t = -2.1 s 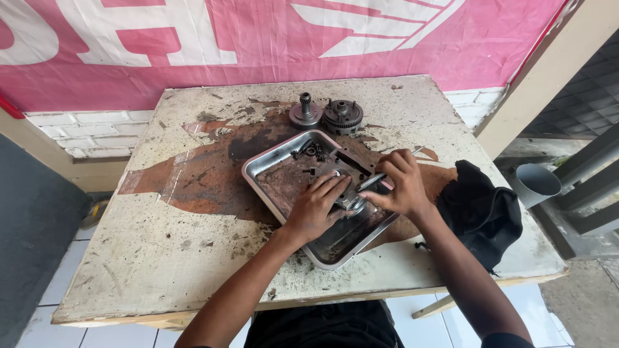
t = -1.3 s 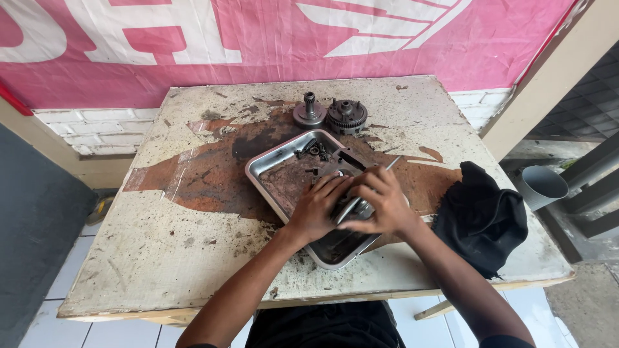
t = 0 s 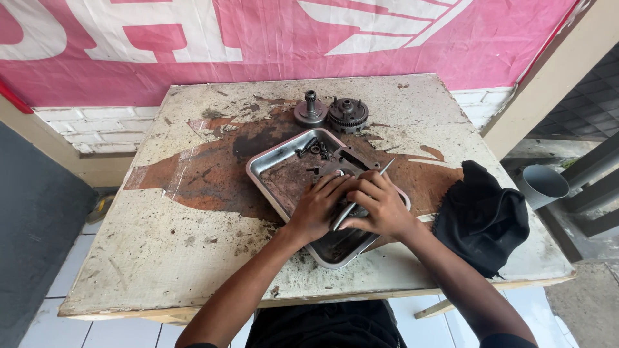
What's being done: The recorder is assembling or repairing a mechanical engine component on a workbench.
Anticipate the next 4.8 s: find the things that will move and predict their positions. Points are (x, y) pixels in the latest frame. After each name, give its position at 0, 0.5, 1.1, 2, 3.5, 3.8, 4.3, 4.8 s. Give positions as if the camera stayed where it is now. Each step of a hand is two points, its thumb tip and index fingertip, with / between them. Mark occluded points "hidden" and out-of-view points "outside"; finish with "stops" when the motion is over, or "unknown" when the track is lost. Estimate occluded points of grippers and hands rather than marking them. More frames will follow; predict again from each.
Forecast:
long silver metal hand tool: (362, 196) (364, 195) (360, 196) (384, 176) (382, 181) (371, 191) stops
right hand: (337, 228)/(349, 201) (334, 230)/(350, 200) (334, 229)/(347, 203) (356, 203)/(370, 181) (355, 208)/(368, 185) (345, 220)/(357, 193) (340, 228)/(355, 201) (340, 225)/(355, 198)

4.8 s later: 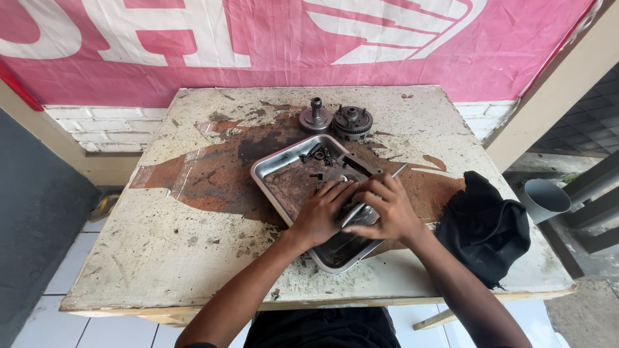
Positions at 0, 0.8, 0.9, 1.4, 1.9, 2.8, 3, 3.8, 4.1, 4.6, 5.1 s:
long silver metal hand tool: (371, 196) (369, 192) (373, 188) (383, 182) (390, 180) (383, 185) (375, 190) (389, 181) (382, 191) (386, 184) (386, 183)
left hand: (356, 224)/(358, 183) (350, 217)/(353, 183) (350, 214)/(355, 182) (351, 215)/(352, 183) (350, 215)/(353, 185) (355, 212)/(357, 181) (345, 212)/(357, 181) (352, 215)/(355, 183) stops
right hand: (341, 229)/(357, 203) (339, 221)/(356, 198) (344, 215)/(359, 193) (352, 205)/(371, 186) (360, 200)/(376, 183) (353, 211)/(370, 190) (345, 216)/(361, 195) (360, 203)/(376, 183) (350, 221)/(366, 193) (363, 193)/(370, 188) (365, 185)/(373, 182)

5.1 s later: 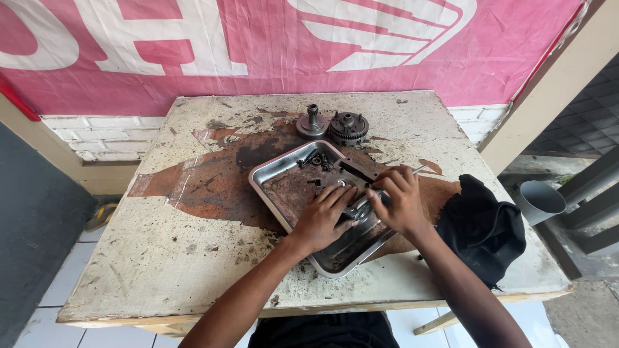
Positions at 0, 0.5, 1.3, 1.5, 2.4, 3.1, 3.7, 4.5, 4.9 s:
long silver metal hand tool: (387, 189) (391, 186) (387, 198) (375, 202) (385, 195) (370, 207) (372, 208) (390, 194) (381, 201)
right hand: (366, 191)/(374, 189) (377, 184)/(384, 185) (362, 203)/(371, 201) (354, 211)/(362, 206) (361, 201)/(369, 199) (348, 220)/(356, 212) (350, 221)/(359, 216) (377, 185)/(380, 194) (360, 201)/(365, 204)

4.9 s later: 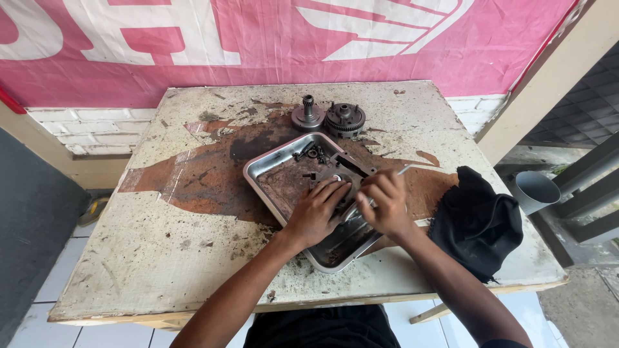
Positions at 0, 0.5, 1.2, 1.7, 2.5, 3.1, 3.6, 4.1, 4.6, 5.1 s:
long silver metal hand tool: (375, 193) (380, 192) (369, 196) (370, 197) (386, 179) (387, 183) (396, 179) (391, 179) (386, 181) (376, 186)
right hand: (355, 193)/(360, 196) (358, 196)/(361, 195) (346, 213)/(351, 201) (349, 207)/(354, 204) (370, 180)/(371, 179) (368, 187)/(369, 186) (381, 174)/(385, 184) (375, 177)/(378, 183) (372, 179)/(373, 183) (358, 190)/(361, 192)

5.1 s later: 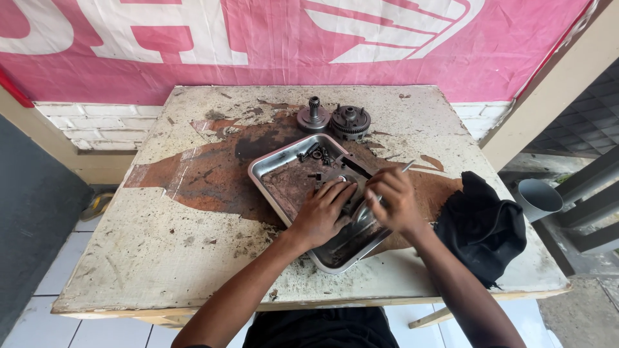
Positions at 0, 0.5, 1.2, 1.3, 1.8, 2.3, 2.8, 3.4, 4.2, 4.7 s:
long silver metal hand tool: (382, 189) (373, 198) (388, 187) (400, 182) (396, 183) (391, 184) (384, 192) (389, 186) (397, 186) (405, 182)
right hand: (364, 192)/(367, 195) (352, 206)/(354, 206) (372, 184)/(373, 187) (384, 176)/(386, 180) (380, 176)/(383, 185) (375, 178)/(377, 184) (366, 191)/(369, 196) (374, 183)/(376, 189) (381, 181)/(382, 188) (390, 177)/(391, 185)

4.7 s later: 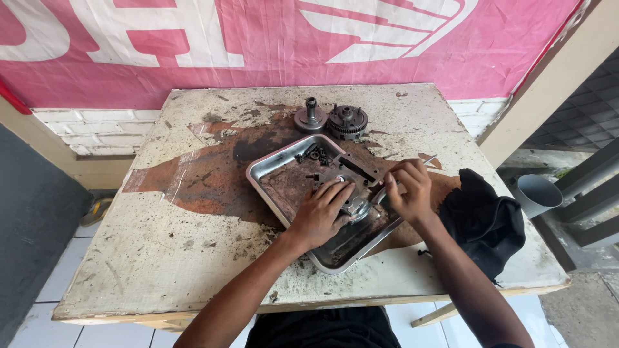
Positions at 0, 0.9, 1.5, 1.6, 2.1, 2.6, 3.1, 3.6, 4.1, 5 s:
long silver metal hand tool: (401, 180) (374, 200) (376, 195) (389, 183) (377, 194) (375, 198) (380, 194) (390, 184) (399, 181) (375, 199)
right hand: (386, 176)/(388, 183) (351, 207)/(356, 208) (357, 196)/(362, 200) (373, 177)/(373, 183) (358, 195)/(363, 198) (347, 214)/(356, 205) (357, 199)/(362, 200) (372, 183)/(373, 188) (383, 173)/(384, 179) (351, 204)/(357, 207)

